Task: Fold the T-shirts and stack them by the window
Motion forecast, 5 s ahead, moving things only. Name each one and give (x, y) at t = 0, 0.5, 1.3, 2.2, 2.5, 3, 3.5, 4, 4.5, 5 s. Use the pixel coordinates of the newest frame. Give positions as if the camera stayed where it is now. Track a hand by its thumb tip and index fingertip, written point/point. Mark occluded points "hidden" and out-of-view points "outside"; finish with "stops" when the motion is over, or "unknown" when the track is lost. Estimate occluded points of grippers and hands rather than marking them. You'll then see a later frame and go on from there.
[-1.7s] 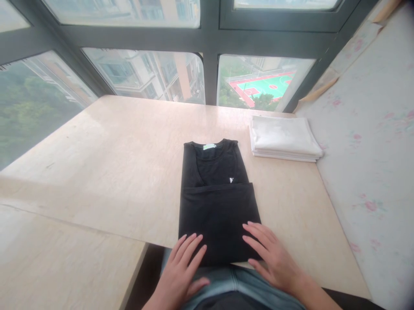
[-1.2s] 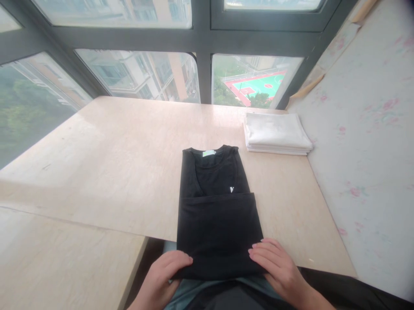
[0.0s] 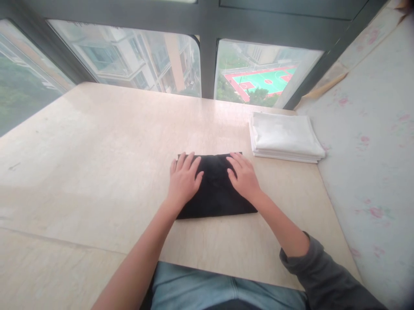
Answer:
black T-shirt: (214, 185) (214, 196) (228, 232) (296, 133) (287, 126) (283, 125) (288, 129) stops
left hand: (198, 171)/(196, 157) (200, 182)/(195, 166) (187, 225)/(185, 213) (254, 125)/(250, 113) (261, 127)/(258, 123) (257, 134)/(253, 127) (246, 176)/(249, 177) (239, 193)/(243, 189) stops
right hand: (231, 168)/(228, 157) (227, 180)/(228, 165) (268, 226)/(264, 213) (347, 122)/(346, 110) (319, 124)/(322, 120) (301, 137)/(296, 133) (267, 186)/(265, 172) (244, 196)/(241, 182) stops

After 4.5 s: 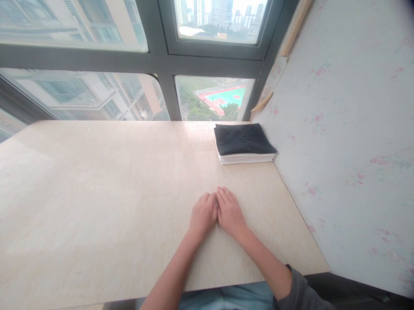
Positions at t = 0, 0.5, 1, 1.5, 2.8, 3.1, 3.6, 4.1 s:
right hand: (219, 206)/(215, 193) (219, 206)/(215, 193) (219, 206)/(215, 193) (219, 206)/(215, 193) (219, 206)/(216, 208) stops

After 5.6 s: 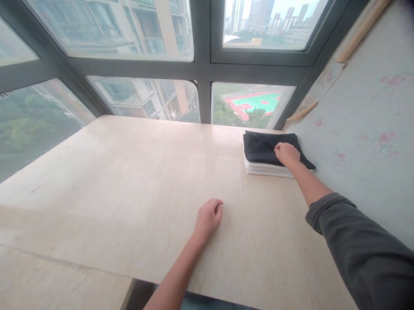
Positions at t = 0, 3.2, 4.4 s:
black T-shirt: (272, 148) (95, 154) (149, 178)
cream T-shirt with small logo: hidden (263, 162) (273, 151)
left hand: (220, 207)/(224, 207) (42, 178)/(17, 164) (159, 203)/(156, 193)
right hand: (277, 150)/(276, 151) (106, 49)/(97, 58) (281, 152)/(279, 154)

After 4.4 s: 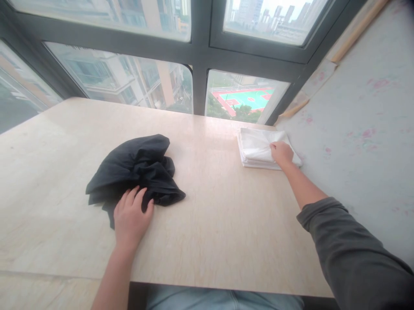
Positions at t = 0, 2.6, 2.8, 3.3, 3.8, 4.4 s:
black T-shirt: (137, 172) (112, 194) stops
cream T-shirt with small logo: (265, 145) hidden (154, 165) stops
white T-shirt: hidden (276, 151) (276, 151) (269, 144) stops
right hand: (273, 145)/(270, 148) (212, 116)/(207, 110) (258, 139)/(255, 136) (271, 149)/(269, 149) (272, 148)/(270, 149) (275, 147)/(275, 147)

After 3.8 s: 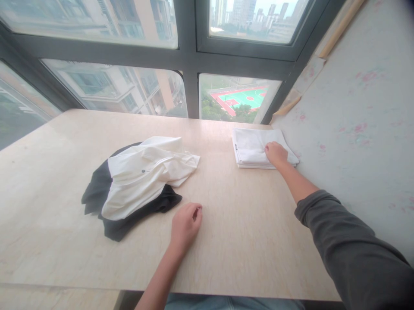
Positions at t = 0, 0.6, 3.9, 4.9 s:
white T-shirt: (261, 146) (261, 146) (140, 105) (159, 167)
left hand: (199, 210)/(201, 211) (199, 211)/(201, 212) outside/(7, 233) (190, 214)/(191, 217)
right hand: (267, 148)/(266, 149) (271, 147)/(270, 147) outside (266, 152)/(265, 151)

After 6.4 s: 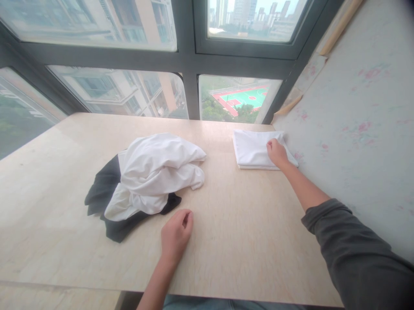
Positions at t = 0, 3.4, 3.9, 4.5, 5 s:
white T-shirt: (261, 148) outside (207, 168) (130, 159) (125, 171)

